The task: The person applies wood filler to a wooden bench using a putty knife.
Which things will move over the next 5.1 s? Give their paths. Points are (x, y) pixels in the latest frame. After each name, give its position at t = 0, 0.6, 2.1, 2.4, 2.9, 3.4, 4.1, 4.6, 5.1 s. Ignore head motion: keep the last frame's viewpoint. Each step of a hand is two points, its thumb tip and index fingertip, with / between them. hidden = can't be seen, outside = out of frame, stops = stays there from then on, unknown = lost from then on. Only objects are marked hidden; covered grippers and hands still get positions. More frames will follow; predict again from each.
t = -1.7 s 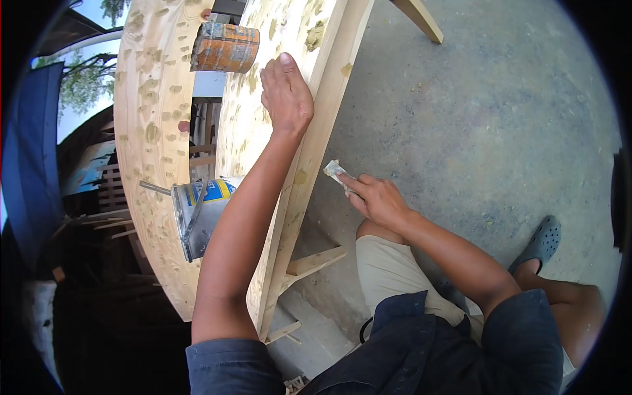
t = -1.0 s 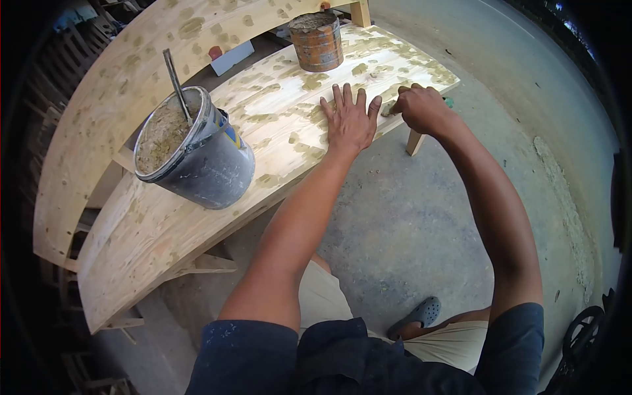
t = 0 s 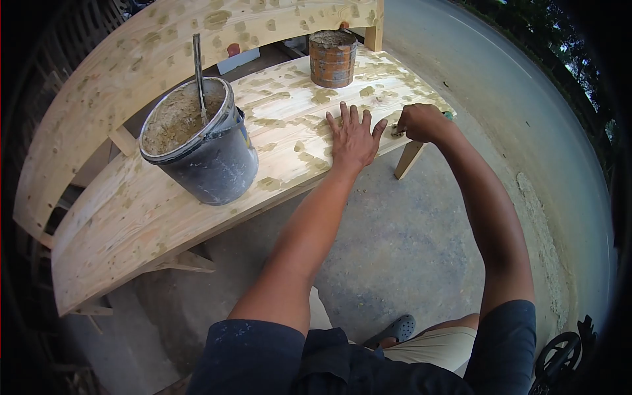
putty knife with dark green handle: (411, 125) (429, 255) (205, 265) (132, 246) (124, 214) (117, 211) (107, 231) (108, 260) (106, 266)
left hand: (384, 121)/(365, 109) (384, 123)/(365, 112) (75, 271)/(75, 271) (83, 262)/(84, 267) stops
right hand: (409, 130)/(406, 129) (429, 244)/(422, 240) (187, 254)/(194, 247) (120, 244)/(127, 238) (123, 220)/(122, 213) (117, 211)/(115, 211) (107, 237)/(108, 237) (111, 260)/(110, 258) (107, 263)/(106, 263)

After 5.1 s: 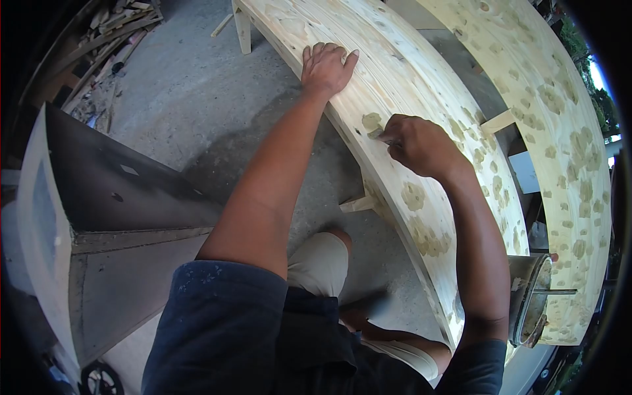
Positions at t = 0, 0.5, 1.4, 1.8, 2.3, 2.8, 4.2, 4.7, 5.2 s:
putty knife with dark green handle: (389, 138) (383, 150) (388, 146) (392, 137) (400, 140) (404, 141) (412, 136) (411, 130) (429, 142)
right hand: (397, 146)/(392, 136) (393, 162)/(382, 147) (400, 154)/(393, 142) (398, 146)/(392, 137) (407, 149)/(402, 140) (409, 156)/(402, 143) (420, 153)/(412, 137) (415, 139)/(411, 129) (437, 152)/(432, 142)

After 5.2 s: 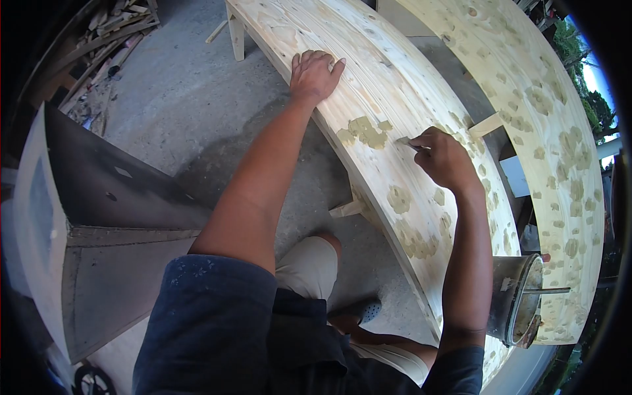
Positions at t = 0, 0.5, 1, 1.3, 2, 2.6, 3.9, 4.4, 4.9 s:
putty knife with dark green handle: (414, 145) (409, 160) (419, 168) (420, 175) (362, 125) (360, 142) (456, 242) (441, 223) (433, 122)
right hand: (422, 155)/(417, 145) (412, 170)/(408, 161) (423, 175)/(420, 163) (422, 184)/(420, 173) (371, 132)/(367, 128) (369, 154)/(363, 141) (462, 235)/(457, 215) (447, 216)/(440, 200) (434, 124)/(425, 120)

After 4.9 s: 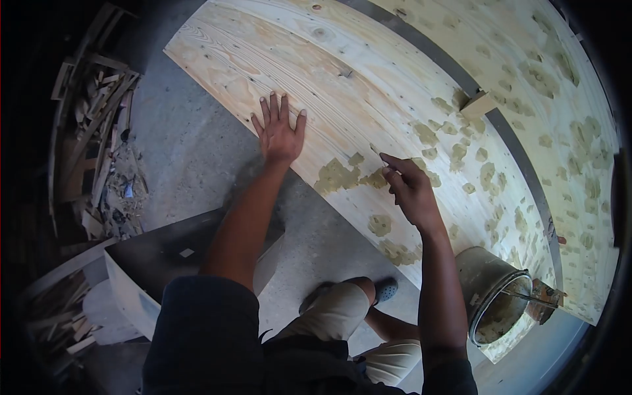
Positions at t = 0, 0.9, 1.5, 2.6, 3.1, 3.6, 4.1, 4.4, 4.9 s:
putty knife with dark green handle: (389, 164) (349, 126) (349, 130) (343, 144) (310, 118) (354, 134) (348, 153) (365, 178) (365, 180)
right hand: (386, 172)/(383, 160) (356, 139)/(351, 126) (355, 141)/(350, 131) (347, 155)/(344, 141) (315, 130)/(311, 117) (360, 145)/(355, 133) (351, 166)/(348, 151) (368, 192)/(362, 175) (370, 194)/(363, 177)

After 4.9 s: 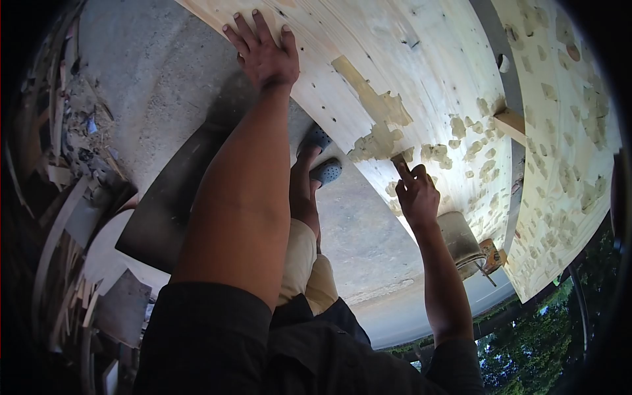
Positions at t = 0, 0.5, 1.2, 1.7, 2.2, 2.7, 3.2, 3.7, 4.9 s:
putty knife with dark green handle: (401, 166) (412, 165) (386, 145) (383, 162) (385, 160) (395, 134) (409, 134) (430, 155) (453, 123)
right hand: (403, 182)/(399, 163) (413, 181)/(412, 165) (388, 162)/(386, 143) (385, 180)/(383, 160) (385, 178)/(385, 159) (395, 152)/(393, 134) (414, 150)/(407, 132) (429, 166)/(430, 150) (452, 118)/(458, 108)

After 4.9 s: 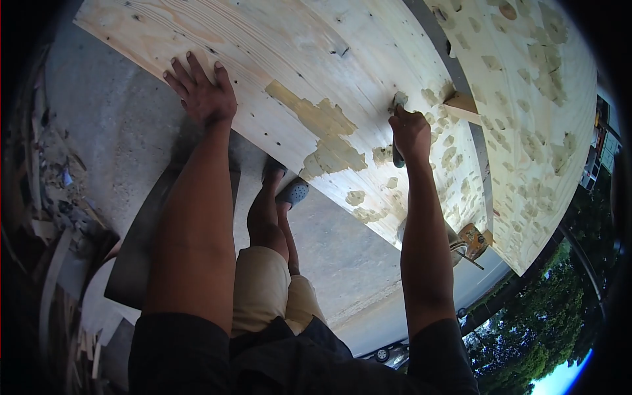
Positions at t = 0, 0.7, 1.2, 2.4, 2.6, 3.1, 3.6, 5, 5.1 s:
putty knife with dark green handle: (398, 120) (397, 128) (402, 124) (339, 67) (333, 70) (340, 75) (337, 77) (337, 85) (341, 89)
right hand: (395, 116)/(401, 104) (394, 123)/(400, 113) (400, 116)/(405, 105) (337, 76)/(337, 64) (331, 81)/(331, 67) (339, 89)/(339, 73) (336, 86)/(337, 75) (334, 75)/(344, 86) (338, 81)/(346, 92)

